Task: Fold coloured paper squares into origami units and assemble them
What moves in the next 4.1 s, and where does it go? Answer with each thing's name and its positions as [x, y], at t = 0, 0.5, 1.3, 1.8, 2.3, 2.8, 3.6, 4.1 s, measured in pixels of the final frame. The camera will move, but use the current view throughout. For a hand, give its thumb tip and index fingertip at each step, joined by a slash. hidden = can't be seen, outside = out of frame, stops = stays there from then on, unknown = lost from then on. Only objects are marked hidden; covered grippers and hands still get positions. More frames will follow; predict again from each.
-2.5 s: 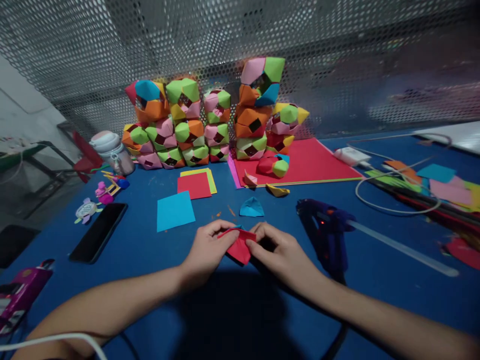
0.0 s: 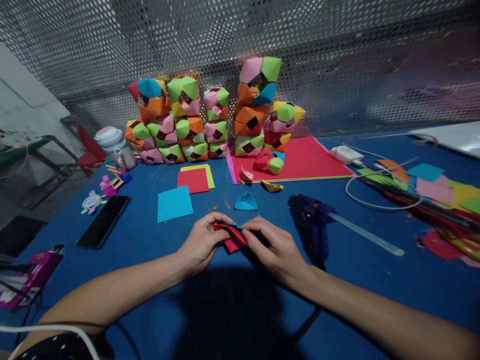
red folded paper unit: [233, 238] [235, 243] [219, 248] [213, 249] [214, 250] [216, 262] [216, 220] [218, 224]
blue folded paper unit: [239, 227] [247, 217] [229, 228] [232, 236] [227, 246] [232, 265] [249, 238] [244, 242]
left hand: [236, 234]/[231, 223] [239, 248]/[238, 214] [228, 229]/[232, 226] [230, 221]/[233, 226] [232, 227]/[232, 233] [239, 239]/[239, 244] [209, 203]/[214, 202] [219, 221]/[219, 205]
right hand: [246, 233]/[241, 234] [256, 210]/[254, 219] [241, 223]/[238, 217] [236, 232]/[238, 228] [235, 233]/[241, 240] [243, 246]/[245, 259] [252, 226]/[250, 234] [253, 231]/[249, 233]

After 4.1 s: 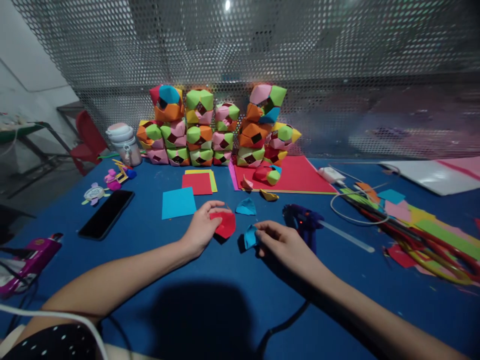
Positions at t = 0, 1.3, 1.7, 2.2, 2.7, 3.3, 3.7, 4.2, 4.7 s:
red folded paper unit: [223, 223] [242, 233] [245, 243] [245, 244] [243, 245] [212, 165] stops
blue folded paper unit: [250, 238] hidden [255, 228] [255, 228] [255, 228] [255, 228] [255, 228] [258, 230] [252, 235]
left hand: [225, 220]/[224, 206] [239, 224]/[239, 226] [244, 238]/[244, 230] [244, 234]/[246, 238] [240, 237]/[248, 238] [211, 160]/[209, 159] [189, 178]/[190, 172] [175, 198]/[179, 192] [246, 229]/[249, 229]
right hand: [255, 230]/[250, 233] [261, 245]/[248, 235] [262, 244]/[251, 236] [256, 236]/[254, 235] [255, 244]/[249, 243] [252, 259]/[240, 261] [253, 251]/[243, 243] [265, 240]/[250, 224] [255, 232]/[249, 220]

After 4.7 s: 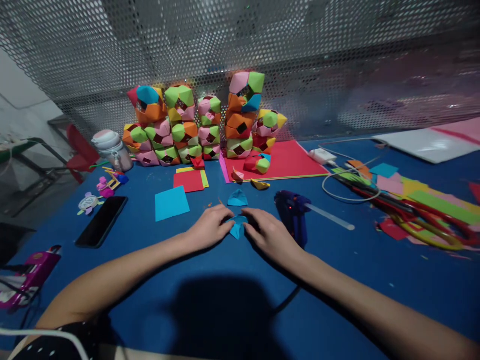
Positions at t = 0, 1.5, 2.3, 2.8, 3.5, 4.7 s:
blue folded paper unit: [238, 228] [240, 232] [239, 233] [239, 236] [239, 234] [234, 205]
left hand: [237, 222]/[240, 221] [241, 225]/[245, 234] [241, 227]/[236, 228] [241, 226]/[248, 231] [238, 230]/[235, 228] [170, 202]/[162, 202]
right hand: [246, 224]/[240, 213] [245, 227]/[247, 238] [246, 227]/[248, 235] [246, 230]/[252, 241] [247, 230]/[251, 240] [247, 228]/[243, 218]

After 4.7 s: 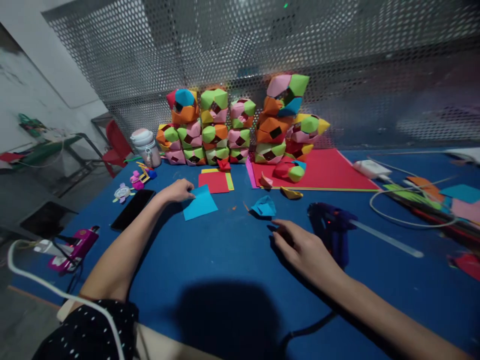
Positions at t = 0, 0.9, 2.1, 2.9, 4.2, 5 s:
blue folded paper unit: [262, 210] [262, 210] [265, 219] [270, 217] [262, 191] [261, 198]
blue folded paper unit: [267, 203] [267, 203] [272, 213] [273, 212] [260, 183] hidden
blue paper square: [199, 203] [212, 175] [223, 173] stops
yellow folded paper unit: [291, 193] [291, 193] [291, 193] [284, 180] [296, 149] [264, 197]
pink folded paper unit: [265, 181] [265, 181] [265, 181] [269, 175] [292, 151] [262, 187]
left hand: [194, 198]/[187, 197] [205, 175]/[204, 173] [259, 213]/[270, 209] [263, 216]/[276, 207] [264, 190]/[266, 179] [267, 179]/[273, 179]

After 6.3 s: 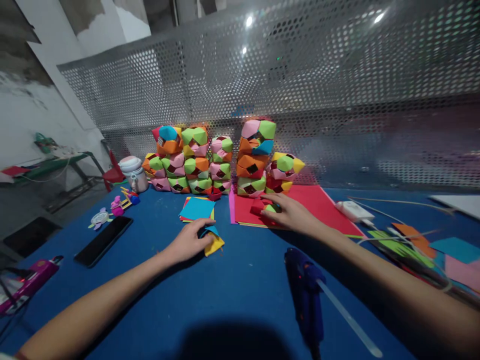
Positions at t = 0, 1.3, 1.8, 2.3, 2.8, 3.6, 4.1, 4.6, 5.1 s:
red folded paper unit: [215, 194] [195, 205] [196, 203] [201, 200] [197, 201] [211, 194] [207, 198] [204, 203] [204, 203]
partly assembled red, green and blue origami: [265, 207] [241, 207] [240, 206] [240, 206] [240, 204] [227, 200] [198, 205] [188, 257] [213, 285]
left hand: [212, 237]/[218, 224] [191, 211]/[196, 209] [198, 211]/[201, 209] [200, 197]/[199, 198] [201, 202]/[200, 195] [217, 196]/[215, 184] [189, 200]/[196, 204] [188, 234]/[198, 231] [201, 307]/[207, 252]
right hand: [262, 211]/[259, 198] [259, 214]/[253, 201] [266, 216]/[261, 207] [263, 217]/[257, 210] [244, 213]/[240, 191] [232, 207]/[225, 186] [255, 205]/[250, 187] [335, 258]/[318, 215] [213, 317]/[216, 263]

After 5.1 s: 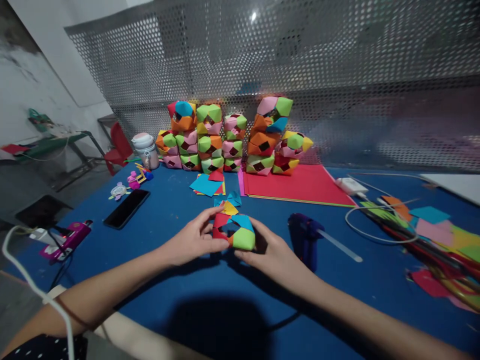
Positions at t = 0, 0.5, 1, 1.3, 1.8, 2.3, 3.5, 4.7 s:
yellow folded paper unit: [229, 209] [229, 209] [229, 209] [230, 211] [225, 216] [228, 215] [224, 220] [218, 222]
partly assembled red, green and blue origami: [235, 232] [201, 209] [190, 199] [189, 200] [190, 201] [190, 198] [201, 210] [205, 219]
left hand: [229, 242]/[228, 209] [201, 220]/[196, 198] [190, 206]/[186, 186] [188, 207]/[186, 189] [189, 208]/[193, 201] [185, 199]/[186, 194] [197, 217]/[194, 212] [201, 236]/[203, 201]
right hand: [236, 251]/[235, 218] [240, 250]/[238, 227] [240, 247]/[233, 230] [237, 220]/[232, 207] [233, 217]/[228, 209] [235, 214]/[232, 212] [229, 221]/[234, 220] [224, 226]/[224, 216]

